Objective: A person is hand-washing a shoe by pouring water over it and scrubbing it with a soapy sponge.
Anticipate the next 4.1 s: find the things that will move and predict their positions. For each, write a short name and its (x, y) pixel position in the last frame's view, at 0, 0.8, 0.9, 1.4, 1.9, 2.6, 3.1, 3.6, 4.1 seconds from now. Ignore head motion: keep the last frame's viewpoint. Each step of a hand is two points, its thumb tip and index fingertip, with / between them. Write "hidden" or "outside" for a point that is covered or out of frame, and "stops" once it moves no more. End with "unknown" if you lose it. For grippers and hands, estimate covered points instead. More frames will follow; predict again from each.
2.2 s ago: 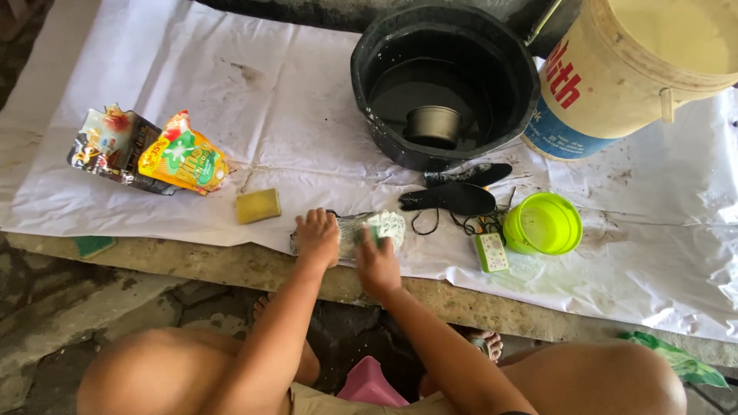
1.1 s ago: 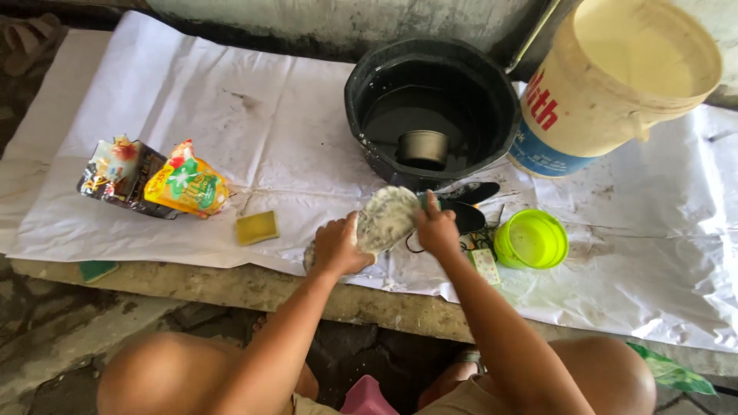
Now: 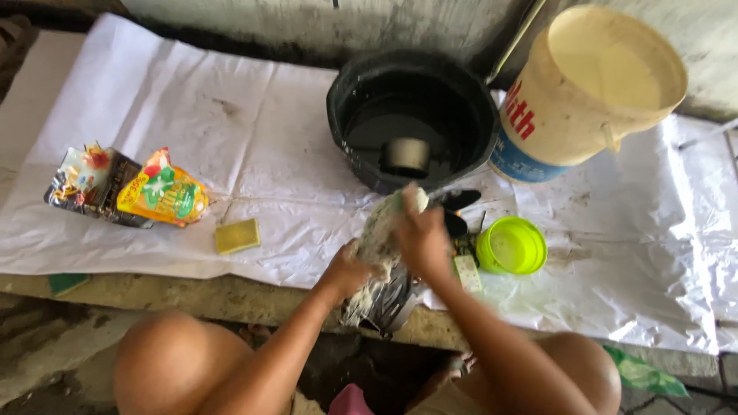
soapy grey shoe: (378, 263) (386, 267) (392, 275) (398, 264) (391, 264) (374, 256) (381, 247) (404, 244) (382, 254)
green scrub brush: (405, 204) (394, 226) (431, 195) (440, 196) (415, 187) (413, 205) (420, 191) (462, 207) (411, 236)
left hand: (394, 273)/(362, 239) (390, 278)/(385, 247) (388, 286)/(390, 263) (406, 293)/(404, 253) (392, 293)/(371, 246) (363, 284)/(354, 239) (378, 291)/(367, 233) (382, 300)/(374, 241) (396, 282)/(361, 215)
right hand: (392, 224)/(400, 184) (378, 248)/(397, 211) (416, 204)/(442, 171) (438, 192)/(456, 171) (406, 209)/(416, 172) (415, 231)/(405, 205) (419, 215)/(422, 176) (464, 185)/(479, 171) (387, 256)/(426, 205)

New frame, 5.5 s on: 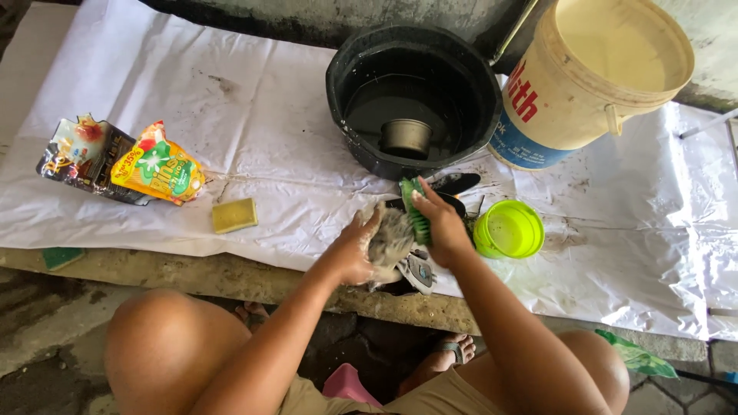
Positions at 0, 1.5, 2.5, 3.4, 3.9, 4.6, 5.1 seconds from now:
soapy grey shoe: (392, 246) (346, 243) (343, 234) stops
green scrub brush: (415, 209) (343, 214) (361, 201) (361, 207) (361, 202) (366, 199) (351, 201)
left hand: (397, 287)/(380, 206) (337, 225)/(342, 203) (324, 220)/(330, 205) (329, 226)/(329, 201) (339, 225)/(336, 202) (355, 215)/(348, 201) (345, 216)/(339, 204)
right hand: (401, 190)/(412, 168) (351, 216)/(338, 196) (362, 210)/(362, 186) (363, 217)/(364, 196) (362, 212)/(366, 189) (368, 206)/(371, 186) (353, 209)/(356, 186)

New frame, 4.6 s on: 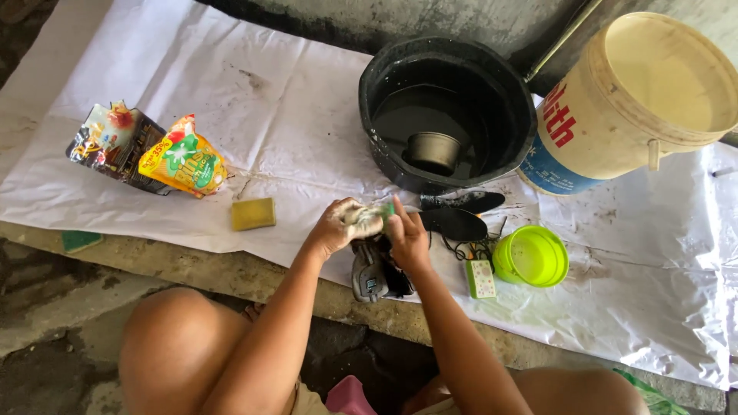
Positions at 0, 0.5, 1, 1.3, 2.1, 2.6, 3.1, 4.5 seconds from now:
soapy grey shoe: (369, 244) (365, 246) (365, 247) (362, 254) (363, 250) (363, 250) (368, 254) (385, 228)
green scrub brush: (390, 212) (375, 213) (386, 219) (359, 220) (380, 222) (381, 218) (396, 234) (394, 231)
left hand: (379, 229)/(373, 214) (368, 229)/(363, 216) (348, 236)/(352, 220) (362, 246)/(364, 227) (354, 234)/(357, 219) (352, 235)/(356, 219) (362, 226)/(366, 219) (372, 247)/(368, 200)
right hand: (392, 221)/(396, 200) (377, 222)/(382, 199) (384, 229)/(388, 206) (362, 228)/(364, 204) (377, 234)/(380, 208) (384, 229)/(385, 204) (397, 233)/(396, 221) (386, 238)/(399, 216)

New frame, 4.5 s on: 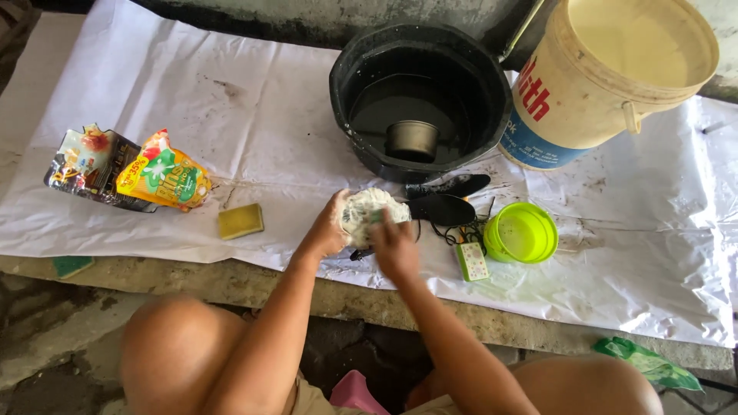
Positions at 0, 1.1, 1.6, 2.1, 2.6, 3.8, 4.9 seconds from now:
soapy grey shoe: (369, 219) (373, 224) (374, 220) (356, 238) (384, 230) (390, 233) (389, 201)
green scrub brush: (377, 220) (374, 217) (367, 225) (395, 205) (432, 173) (443, 176) (373, 231)
left hand: (357, 239)/(349, 193) (347, 242)/(354, 204) (351, 237)/(357, 199) (343, 254)/(341, 261) (354, 246)/(360, 245) (375, 260)/(382, 248) (346, 211)/(358, 225)
right hand: (369, 228)/(381, 206) (365, 228)/(374, 207) (362, 236)/(369, 215) (394, 219)/(393, 216) (428, 179)/(442, 159) (442, 189)/(445, 185) (366, 249)/(376, 213)

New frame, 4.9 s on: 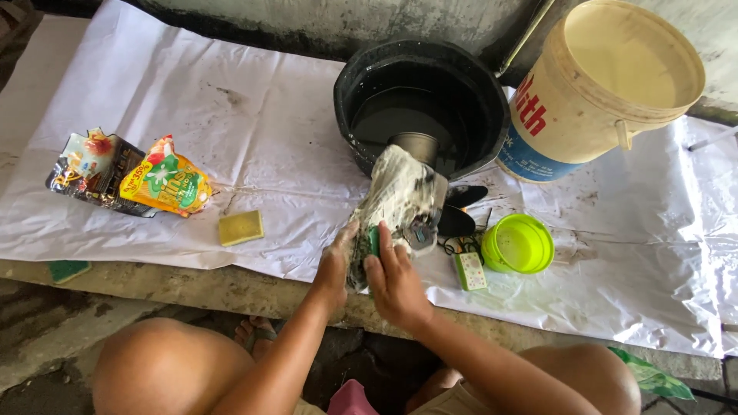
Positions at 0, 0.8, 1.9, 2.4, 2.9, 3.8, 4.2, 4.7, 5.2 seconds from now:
soapy grey shoe: (392, 213) (397, 222) (387, 238) (391, 228) (388, 243) (390, 249) (383, 227) (387, 223) (384, 243)
green scrub brush: (376, 242) (373, 243) (406, 216) (369, 262) (409, 214) (390, 213) (389, 225) (374, 245) (403, 235)
left hand: (350, 222)/(361, 236) (376, 261)/(368, 233) (373, 279)/(360, 209) (369, 277)/(364, 213) (379, 284)/(373, 212) (382, 280)/(384, 211) (372, 270)/(361, 200) (374, 268)/(357, 198) (366, 277)/(361, 203)
right hand: (369, 260)/(379, 224) (371, 270)/(368, 226) (406, 242)/(408, 219) (364, 282)/(358, 242) (405, 230)/(410, 197) (383, 230)/(387, 196) (384, 244)/(381, 211) (374, 267)/(362, 241) (412, 231)/(390, 225)

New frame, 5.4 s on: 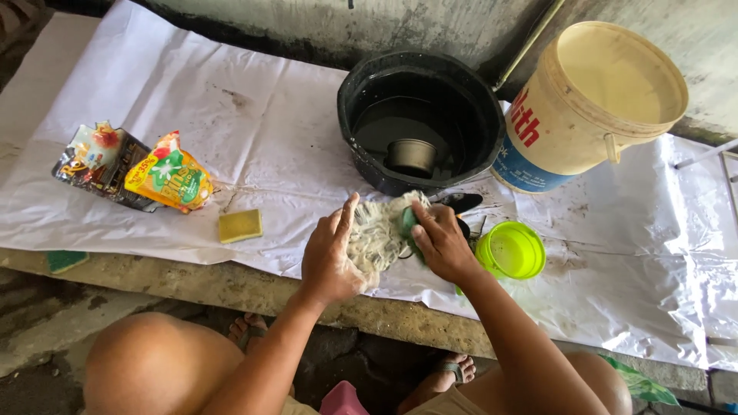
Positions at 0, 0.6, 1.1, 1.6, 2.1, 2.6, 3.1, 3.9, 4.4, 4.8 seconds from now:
soapy grey shoe: (378, 236) (391, 257) (381, 238) (384, 242) (356, 249) (358, 259) (355, 269) (359, 257) (360, 258) (344, 241)
green scrub brush: (411, 226) (392, 211) (391, 227) (452, 215) (427, 210) (406, 209) (409, 209) (416, 202) (431, 195) (394, 227)
left hand: (360, 268)/(353, 199) (378, 285)/(388, 221) (360, 276)/(360, 206) (351, 301)/(346, 226) (360, 261)/(354, 238) (372, 269)/(366, 230) (370, 272)/(371, 240) (367, 271)/(365, 232) (370, 265)/(371, 230) (356, 242)/(345, 212)
right hand: (417, 231)/(415, 201) (386, 227)/(393, 190) (388, 244)/(388, 212) (434, 207)/(455, 202) (403, 219)/(445, 191) (394, 215)/(404, 188) (396, 221)/(409, 193) (406, 212)/(420, 188) (423, 204)/(438, 182) (391, 245)/(382, 225)

